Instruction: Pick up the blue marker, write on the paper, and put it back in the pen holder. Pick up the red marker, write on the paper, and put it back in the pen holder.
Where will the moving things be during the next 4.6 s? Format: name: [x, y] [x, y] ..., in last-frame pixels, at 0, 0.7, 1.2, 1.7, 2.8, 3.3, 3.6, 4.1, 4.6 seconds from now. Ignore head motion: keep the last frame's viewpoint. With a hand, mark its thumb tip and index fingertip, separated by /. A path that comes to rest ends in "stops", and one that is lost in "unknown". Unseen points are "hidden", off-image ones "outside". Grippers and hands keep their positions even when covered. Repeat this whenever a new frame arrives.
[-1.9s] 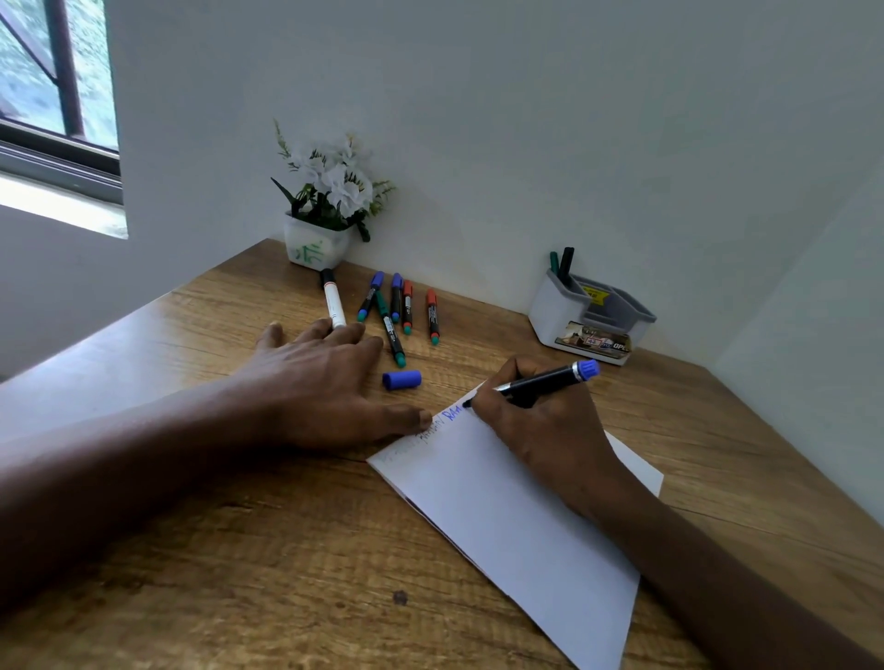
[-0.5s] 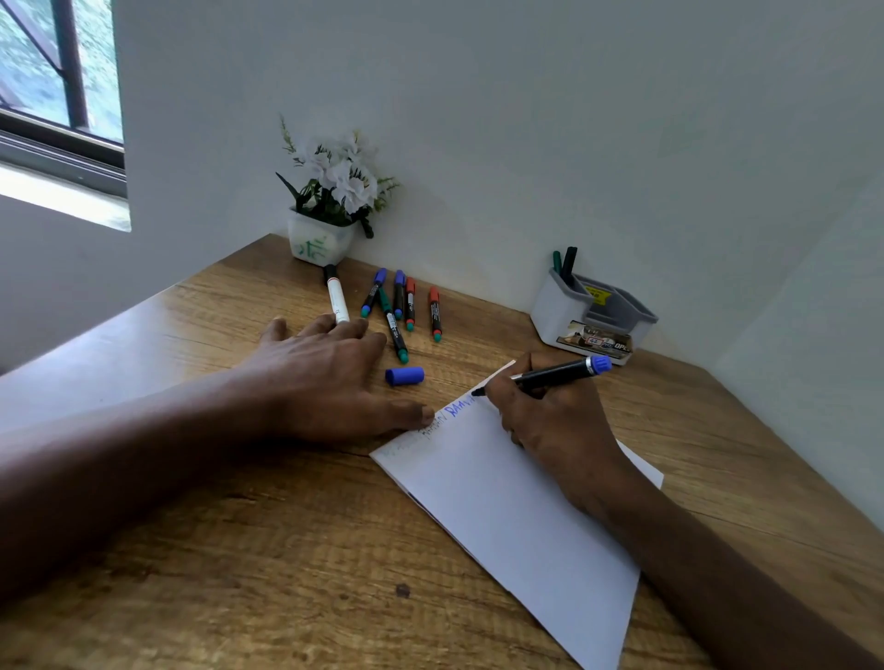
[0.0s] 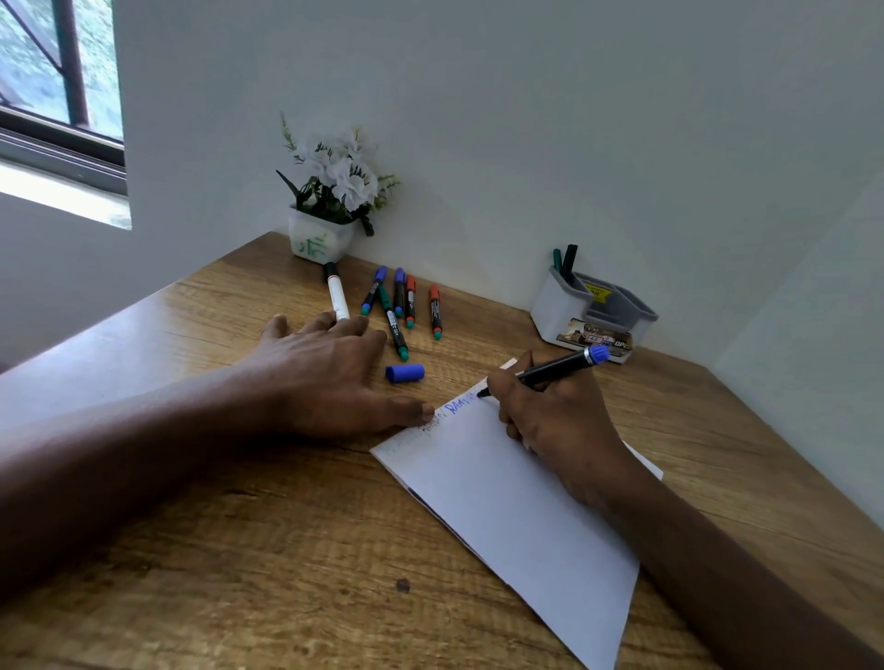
blue marker with black and white barrel: [546, 372] [570, 362] [557, 363] [548, 367] [570, 338] [601, 289] [632, 219] [573, 269] [572, 274]
blue marker cap: [405, 373] [405, 373] [431, 346] [444, 355] [501, 307] [632, 241] [665, 181] [577, 254] [577, 256]
left hand: [434, 407]/[388, 335] [445, 394]/[411, 335] [432, 348]/[442, 335] [446, 361]/[462, 346] [441, 365]/[415, 298] [422, 388]/[381, 316] [417, 378]/[386, 311] stops
right hand: [491, 375]/[498, 390] [528, 343]/[508, 339] [534, 349]/[506, 349] [526, 358]/[504, 363] [563, 312]/[523, 312] [593, 286]/[617, 254] [630, 218]/[682, 158] [570, 270]/[579, 243] [470, 287]/[466, 276]

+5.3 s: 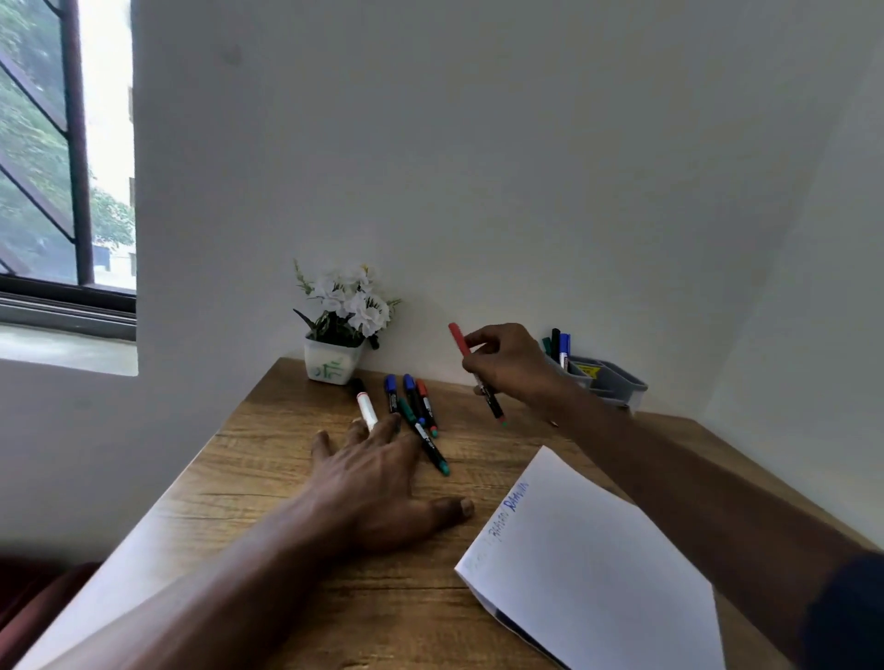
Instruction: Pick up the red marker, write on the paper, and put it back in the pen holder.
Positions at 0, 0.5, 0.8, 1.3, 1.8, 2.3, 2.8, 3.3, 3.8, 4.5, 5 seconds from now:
red marker with black barrel: [477, 372] [545, 451] [545, 466] [578, 459] [559, 445] [559, 489] [572, 464] [561, 464] stops
red marker cap: [459, 338] [502, 430] [496, 450] [458, 452] [448, 464] [441, 467] stops
white paper: [587, 573] [587, 573] [587, 573] [587, 573] [587, 573] [584, 598] [553, 602] stops
left hand: [470, 500]/[429, 433] [498, 463]/[493, 391] [512, 458]/[522, 433] [463, 453]/[476, 437] [469, 459]/[435, 456] [499, 502]/[426, 457] [494, 523]/[425, 454] [486, 509]/[425, 451] stops
right hand: [463, 364]/[463, 342] [530, 453]/[507, 426] [531, 468]/[505, 439] [569, 442]/[533, 407] [573, 448]/[541, 421] [520, 512]/[521, 482] [513, 467]/[500, 474] [512, 490]/[519, 495] [507, 488]/[516, 494] [509, 484]/[524, 493] [505, 480]/[523, 493]

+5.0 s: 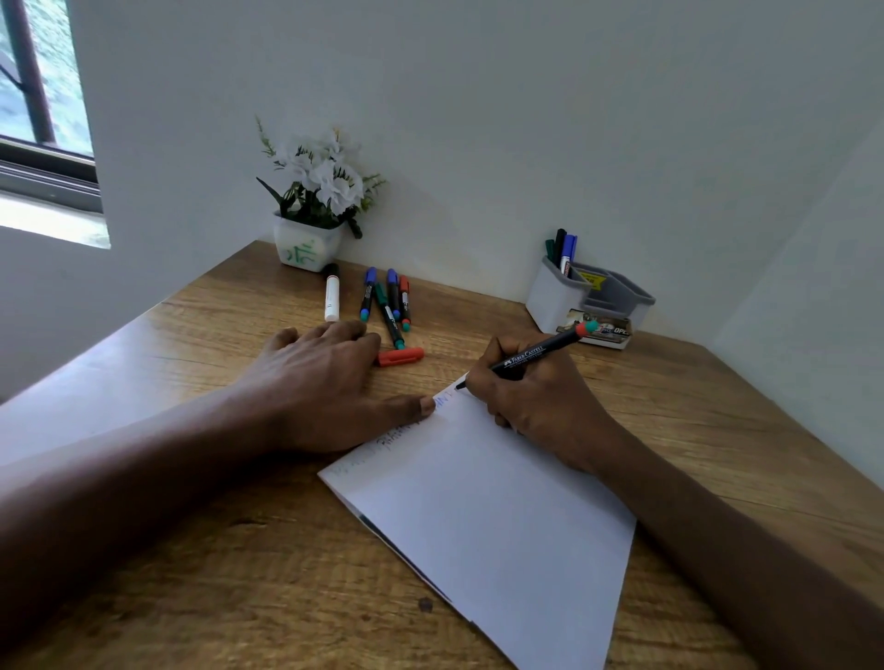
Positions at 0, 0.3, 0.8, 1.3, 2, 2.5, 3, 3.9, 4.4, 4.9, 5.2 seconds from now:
red marker with black barrel: [529, 356] [532, 355] [532, 354] [536, 354] [539, 350] [563, 351] [555, 358] [540, 352] [542, 351] [576, 308] [613, 306]
red marker cap: [401, 356] [401, 356] [401, 356] [401, 356] [401, 356] [413, 356] [417, 351] [463, 363] [470, 367] [555, 267] [621, 255]
left hand: [434, 400]/[391, 342] [432, 399]/[390, 344] [432, 399]/[389, 340] [433, 398]/[390, 342] [434, 396]/[390, 343] [408, 358]/[419, 336] [408, 356]/[431, 321] [452, 380]/[468, 352] [457, 386]/[457, 353] [436, 384]/[389, 323] [426, 382]/[388, 319]
right hand: [465, 374]/[483, 388] [472, 373]/[485, 385] [474, 371]/[489, 384] [477, 371]/[489, 383] [478, 368]/[490, 379] [502, 342]/[486, 345] [509, 341]/[491, 342] [505, 348]/[499, 361] [505, 343]/[495, 362] [604, 282]/[550, 261] [609, 288]/[629, 253]

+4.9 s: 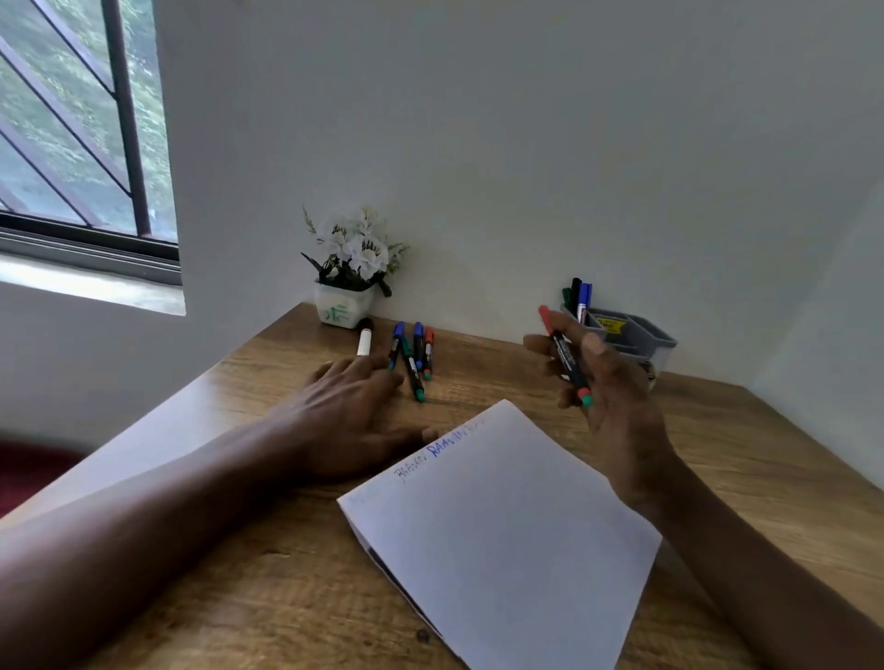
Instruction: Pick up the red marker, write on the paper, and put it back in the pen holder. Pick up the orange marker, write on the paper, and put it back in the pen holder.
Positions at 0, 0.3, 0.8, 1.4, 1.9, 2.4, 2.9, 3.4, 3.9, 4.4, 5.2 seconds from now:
red marker with black barrel: [566, 358] [614, 353] [625, 252] [591, 312] stops
red marker cap: [547, 321] [620, 304] [648, 217] [596, 292] stops
orange-red marker with black barrel: [428, 354] [428, 354] [428, 354] [428, 354] [428, 354] [448, 353] [463, 366] [464, 394] [488, 385] [538, 398] [503, 411]
orange-red marker cap: [428, 334] [428, 334] [428, 334] [428, 334] [428, 334] [432, 330] [435, 359] [433, 377] [426, 370] [421, 413] [410, 414]
white paper: [504, 532] [504, 532] [504, 532] [504, 532] [504, 532] [504, 532] [504, 532] [504, 532] [504, 532] [504, 532] [469, 542]
left hand: [440, 430]/[409, 374] [431, 428]/[409, 370] [426, 426]/[411, 371] [433, 431]/[412, 371] [436, 431]/[412, 369] [435, 428]/[410, 369] [438, 383]/[429, 320] [432, 386]/[444, 365] [419, 378]/[426, 363] [425, 410]/[415, 398] [439, 434]/[401, 378]
right hand: [586, 334]/[548, 314] [611, 336]/[628, 302] [618, 250]/[665, 193] [586, 307]/[603, 277] [455, 324]/[458, 321] [426, 343]/[446, 334] [451, 362]/[441, 344] [449, 390]/[437, 368] [460, 378]/[452, 370] [525, 355]/[501, 347] [463, 396]/[457, 410]

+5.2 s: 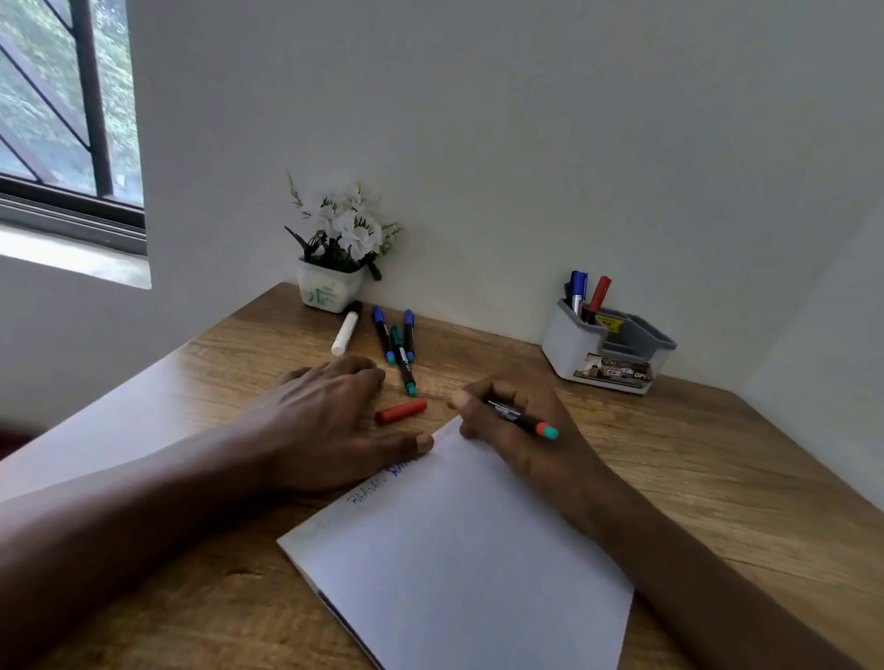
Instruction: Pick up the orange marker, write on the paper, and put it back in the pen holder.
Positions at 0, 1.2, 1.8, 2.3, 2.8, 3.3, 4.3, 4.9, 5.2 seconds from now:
orange-red marker with black barrel: [506, 413] [526, 389] [529, 390] [530, 389] [539, 386] [535, 384] [541, 381] [557, 379] [545, 381]
orange-red marker cap: [401, 410] [401, 410] [401, 410] [401, 410] [401, 410] [401, 410] [401, 410] [413, 371] [428, 379]
left hand: [435, 435]/[391, 370] [430, 429]/[393, 370] [430, 430]/[392, 371] [430, 430]/[391, 370] [427, 427]/[388, 372] [426, 429]/[388, 375] [424, 425]/[394, 374] [397, 379]/[404, 374] [410, 382]/[423, 381]
right hand: [462, 394]/[454, 409] [466, 410]/[486, 424] [469, 409]/[486, 422] [471, 408]/[488, 420] [477, 401]/[488, 411] [475, 399]/[486, 413] [485, 391]/[486, 402] [507, 361]/[481, 360] [492, 364]/[472, 372]

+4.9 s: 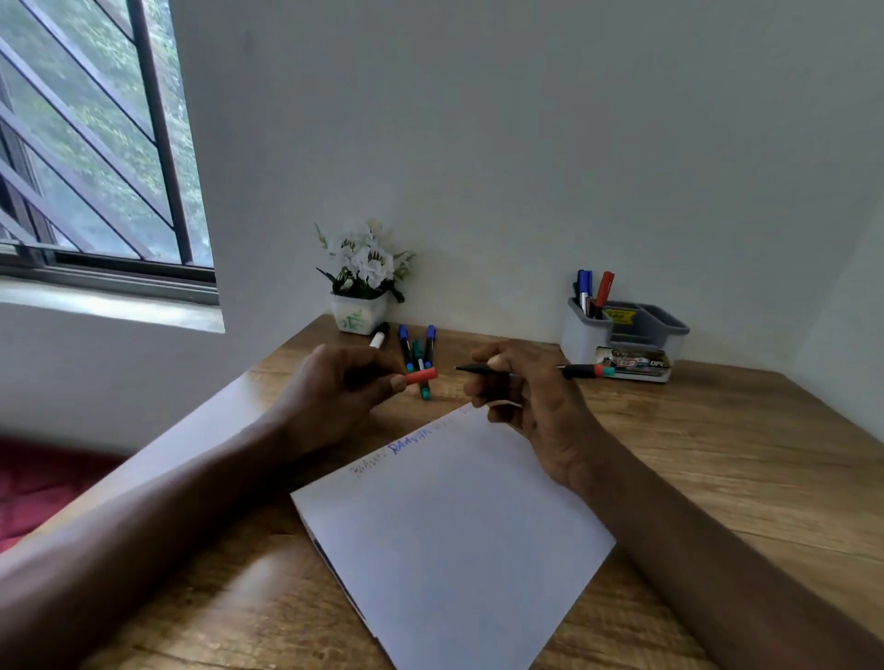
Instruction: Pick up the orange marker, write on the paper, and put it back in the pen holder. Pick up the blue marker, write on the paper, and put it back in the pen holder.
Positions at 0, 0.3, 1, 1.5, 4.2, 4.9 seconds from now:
orange-red marker with black barrel: [536, 370] [523, 372] [524, 367] [498, 370] [629, 307] [629, 307]
orange-red marker cap: [418, 376] [430, 381] [425, 369] [437, 384] [633, 283] [633, 283]
left hand: [404, 383]/[409, 379] [411, 385]/[423, 382] [406, 369]/[416, 368] [416, 397]/[430, 380] [426, 429]/[432, 371] [429, 430]/[425, 373]
right hand: [492, 359]/[469, 360] [477, 363]/[458, 370] [481, 358]/[470, 365] [452, 366]/[456, 379] [633, 284]/[646, 232] [446, 327]/[451, 332]

